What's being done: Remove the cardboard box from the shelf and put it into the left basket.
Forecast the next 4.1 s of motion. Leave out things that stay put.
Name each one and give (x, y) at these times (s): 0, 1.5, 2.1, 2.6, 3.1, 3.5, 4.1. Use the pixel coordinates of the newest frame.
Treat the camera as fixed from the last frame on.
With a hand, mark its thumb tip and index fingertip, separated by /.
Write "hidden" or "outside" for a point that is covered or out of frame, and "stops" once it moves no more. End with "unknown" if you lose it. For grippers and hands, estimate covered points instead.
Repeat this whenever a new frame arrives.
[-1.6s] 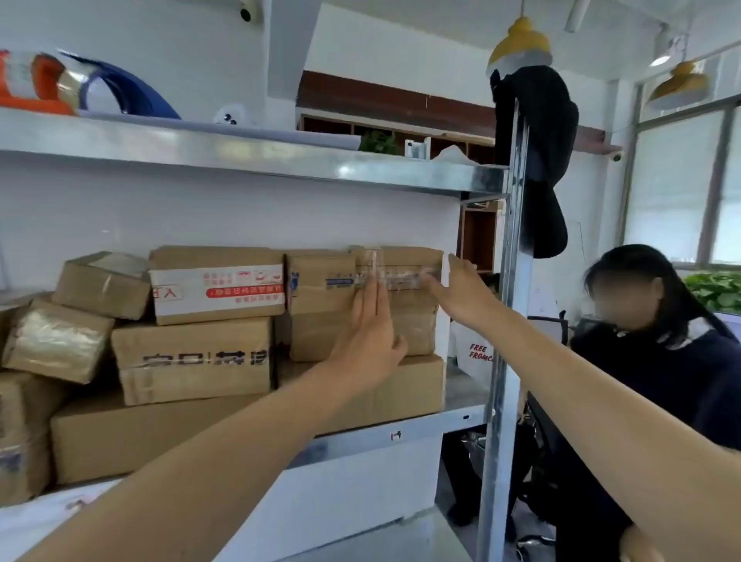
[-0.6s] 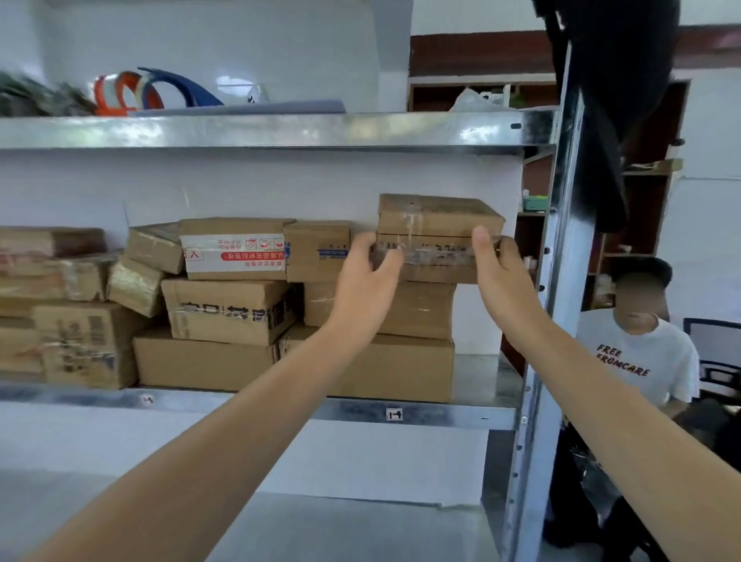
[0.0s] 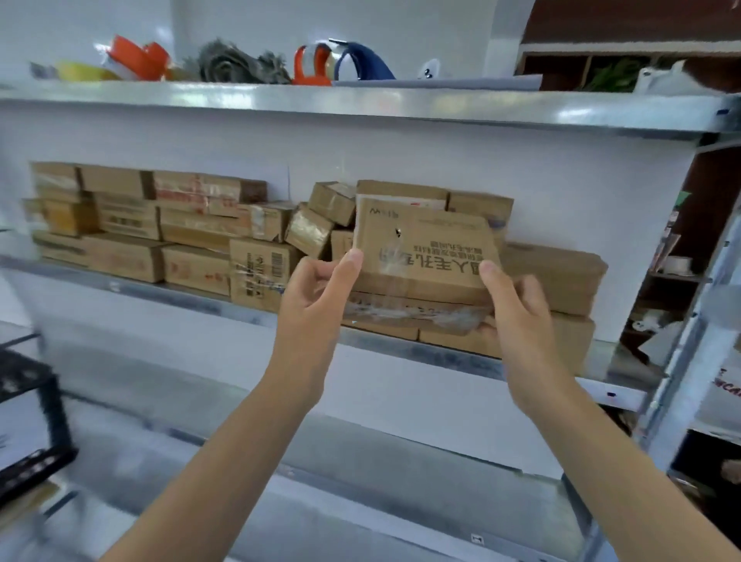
taped cardboard box with blue note: (420, 265) outside outside outside outside outside outside
left hand: (356, 252)/(340, 291) outside outside outside outside outside outside
right hand: (483, 262)/(484, 289) outside outside outside outside outside outside

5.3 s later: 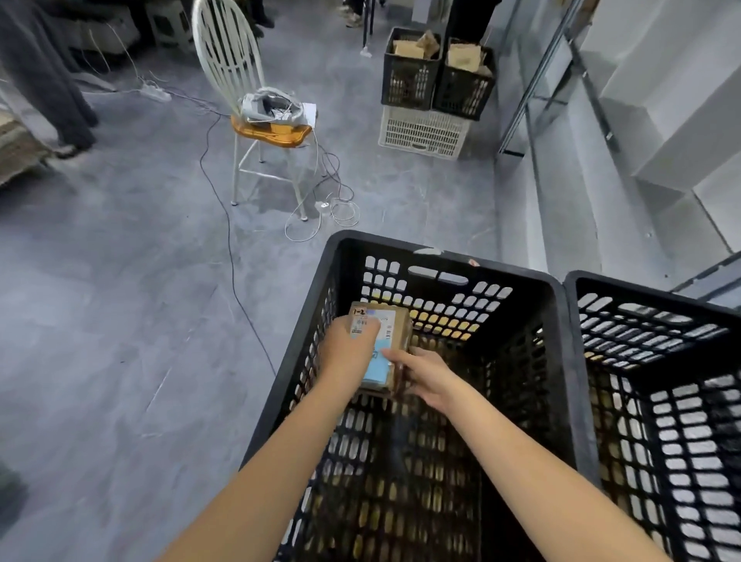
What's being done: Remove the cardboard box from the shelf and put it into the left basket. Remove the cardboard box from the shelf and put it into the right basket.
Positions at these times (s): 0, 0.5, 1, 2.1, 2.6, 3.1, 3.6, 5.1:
left hand: (370, 320)/(362, 325) (375, 335)/(357, 311) (413, 353)/(408, 326) unknown
right hand: (380, 353)/(386, 350) (384, 339)/(387, 333) (455, 339)/(456, 325) unknown

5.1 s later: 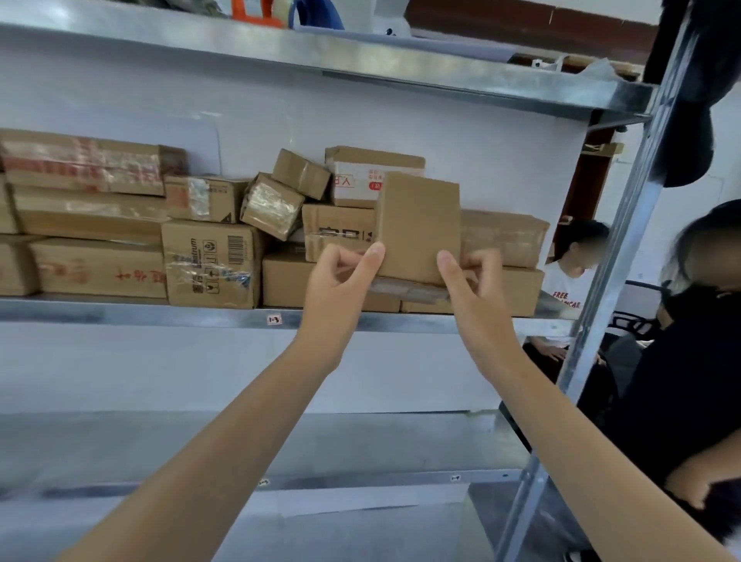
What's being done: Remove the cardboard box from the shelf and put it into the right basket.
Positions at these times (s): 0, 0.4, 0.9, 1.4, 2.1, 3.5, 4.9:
small cardboard box with blue print and blue note: (418, 228) (243, 322) outside outside outside outside outside
left hand: (380, 245)/(363, 273) (186, 345)/(193, 319) outside outside outside outside outside
right hand: (445, 253)/(452, 263) (265, 340)/(260, 326) outside outside outside outside outside

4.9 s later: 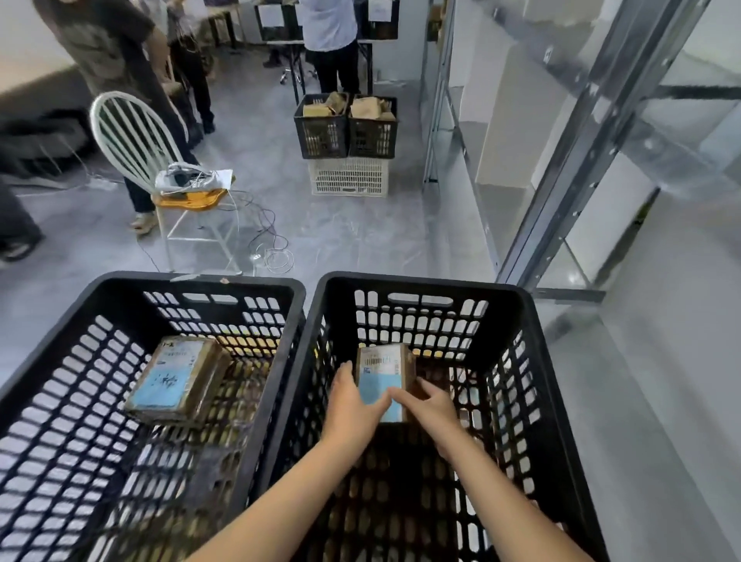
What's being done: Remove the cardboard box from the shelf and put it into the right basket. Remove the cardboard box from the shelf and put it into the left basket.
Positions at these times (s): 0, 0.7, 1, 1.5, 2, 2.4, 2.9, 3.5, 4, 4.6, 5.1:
small cardboard box with blue print and blue note: (384, 380) (360, 377) (359, 390) stops
left hand: (390, 388)/(345, 358) (382, 400)/(353, 375) (395, 388)/(364, 348) (375, 416)/(360, 357) outside unknown
right hand: (389, 390)/(400, 380) (376, 377)/(387, 375) (410, 369)/(411, 363) (411, 410)/(427, 377) outside unknown

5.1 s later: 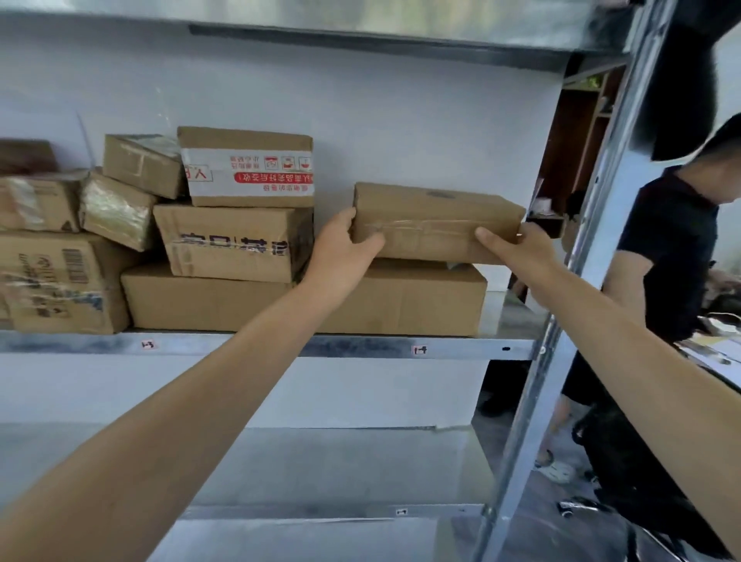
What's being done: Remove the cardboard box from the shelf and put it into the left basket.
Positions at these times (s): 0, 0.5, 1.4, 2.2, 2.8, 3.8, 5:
long cardboard box with blue logo and shipping label: (437, 224) (427, 248) hidden hidden hidden hidden hidden
left hand: (382, 231)/(361, 209) (335, 266)/(314, 243) unknown
right hand: (476, 226)/(500, 228) (519, 222)/(512, 244) outside unknown

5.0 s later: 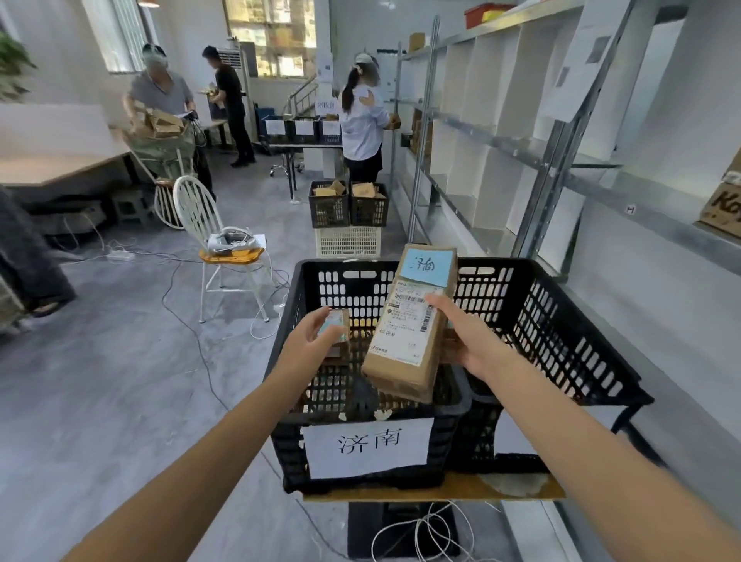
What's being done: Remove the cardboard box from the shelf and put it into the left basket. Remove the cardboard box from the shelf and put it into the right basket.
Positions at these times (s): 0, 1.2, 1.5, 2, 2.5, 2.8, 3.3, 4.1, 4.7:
long cardboard box with blue logo and shipping label: (411, 321) (369, 314) (364, 320) (360, 326) (363, 337) (363, 340) (363, 340) (363, 340) hidden
left hand: (341, 327)/(331, 306) (351, 292)/(332, 299) (340, 294)/(326, 298) (353, 304)/(349, 300) (359, 320)/(356, 312) (353, 312)/(351, 300) (361, 292)/(356, 272) (583, 417)/(592, 366) unknown
right hand: (421, 296)/(421, 313) (374, 297)/(377, 311) (371, 302)/(375, 317) (366, 310)/(364, 320) (373, 324)/(370, 326) (375, 311)/(381, 303) (377, 288)/(380, 278) (630, 426)/(655, 411) unknown

